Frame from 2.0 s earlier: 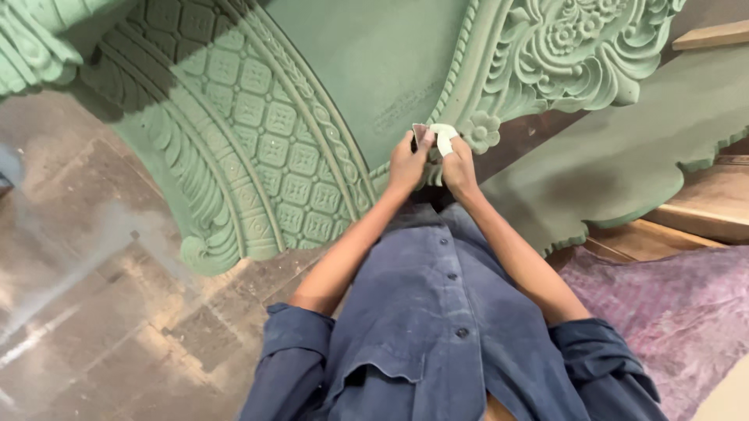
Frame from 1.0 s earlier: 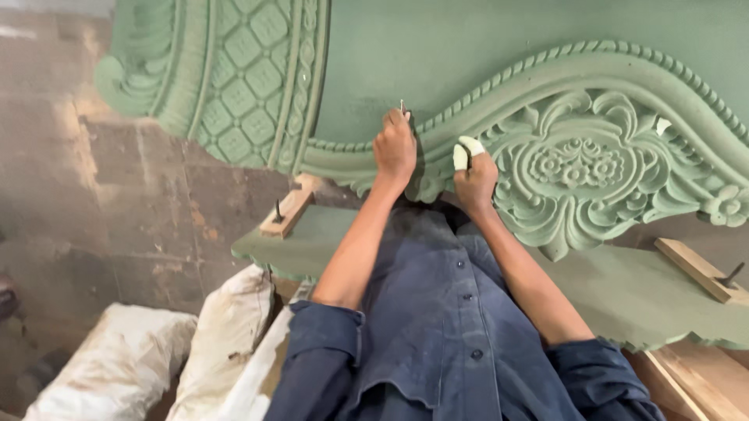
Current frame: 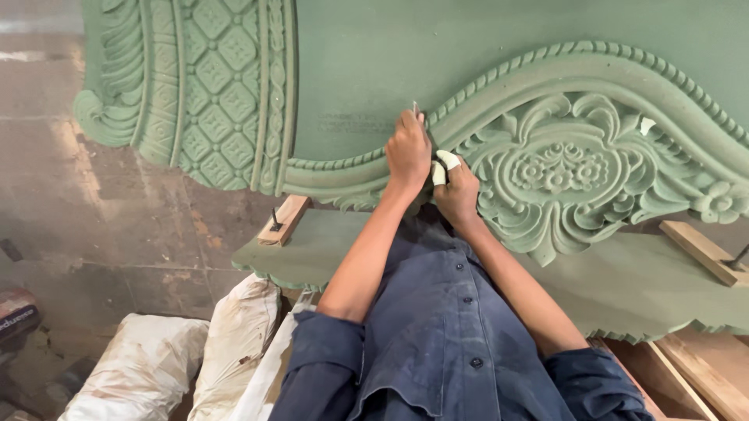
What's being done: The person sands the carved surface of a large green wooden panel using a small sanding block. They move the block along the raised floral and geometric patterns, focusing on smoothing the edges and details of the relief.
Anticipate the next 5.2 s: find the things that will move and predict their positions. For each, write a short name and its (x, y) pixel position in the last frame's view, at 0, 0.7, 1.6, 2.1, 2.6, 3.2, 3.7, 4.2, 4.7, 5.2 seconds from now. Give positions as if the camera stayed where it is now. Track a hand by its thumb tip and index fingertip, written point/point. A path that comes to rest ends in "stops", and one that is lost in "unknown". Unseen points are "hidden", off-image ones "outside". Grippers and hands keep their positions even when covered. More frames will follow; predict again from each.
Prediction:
small reddish-brown sanding block: (415, 111) (394, 142) (414, 100) (418, 108) (414, 132) (433, 87) (446, 137) (446, 114) (458, 106) (494, 91)
left hand: (421, 124)/(412, 129) (407, 140)/(400, 148) (422, 110)/(414, 118) (423, 119)/(414, 127) (422, 125)/(412, 129) (431, 101)/(423, 108) (446, 132)/(444, 122) (434, 146)/(446, 115) (457, 149)/(469, 110) (485, 129)/(508, 94)
right hand: (438, 165)/(441, 154) (433, 167)/(437, 157) (437, 169)/(436, 159) (437, 167)/(438, 158) (438, 171)/(438, 159) (436, 176)/(437, 164) (454, 139)/(445, 132) (499, 134)/(501, 126) (534, 154)/(545, 146) (534, 150)/(549, 142)

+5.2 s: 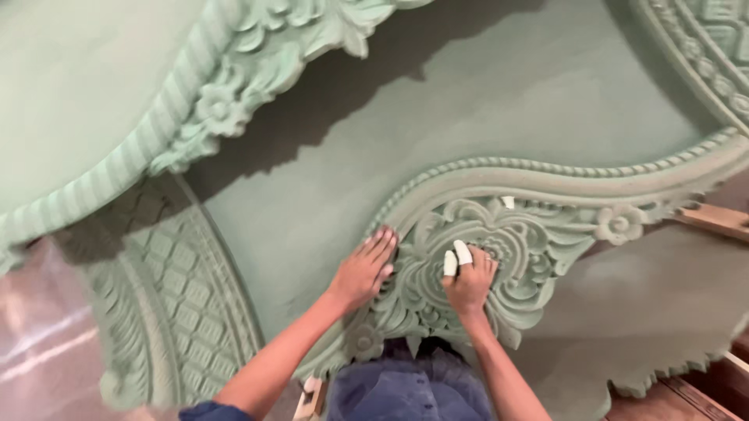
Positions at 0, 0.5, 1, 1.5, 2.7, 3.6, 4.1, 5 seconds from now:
small reddish-brown sanding block: (385, 234) (390, 212) (416, 187) (433, 184) (663, 195) outside (730, 173) (705, 180)
left hand: (394, 262)/(397, 229) (400, 249)/(403, 214) (416, 227)/(422, 191) (423, 217)/(441, 183) (619, 220)/(652, 204) outside (731, 198)/(747, 167) (706, 200)/(726, 176)
right hand: (448, 250)/(455, 240) (446, 254)/(454, 245) (446, 254)/(453, 244) (441, 254)/(450, 243) (656, 226)/(680, 225) (654, 233)/(668, 225) (664, 229)/(681, 221) (661, 228)/(674, 218)

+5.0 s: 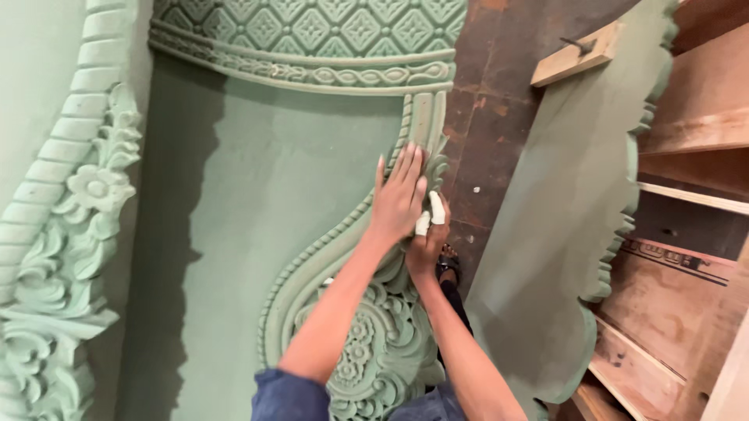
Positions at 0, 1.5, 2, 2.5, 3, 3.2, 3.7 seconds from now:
small reddish-brown sanding block: (413, 154) hidden hidden (323, 265) (304, 314) (298, 294) (308, 355)
left hand: (427, 168)/(424, 137) (305, 328)/(299, 294) (308, 327)/(293, 303) (310, 352)/(290, 335) (316, 374)/(297, 358) (317, 383)/(297, 371) (331, 406)/(313, 397)
right hand: (429, 205)/(434, 185) (328, 284)/(316, 266) (306, 308)/(297, 284) (308, 295)/(298, 270) (317, 334)/(296, 325) (316, 330)/(294, 315) (334, 371)/(310, 362)

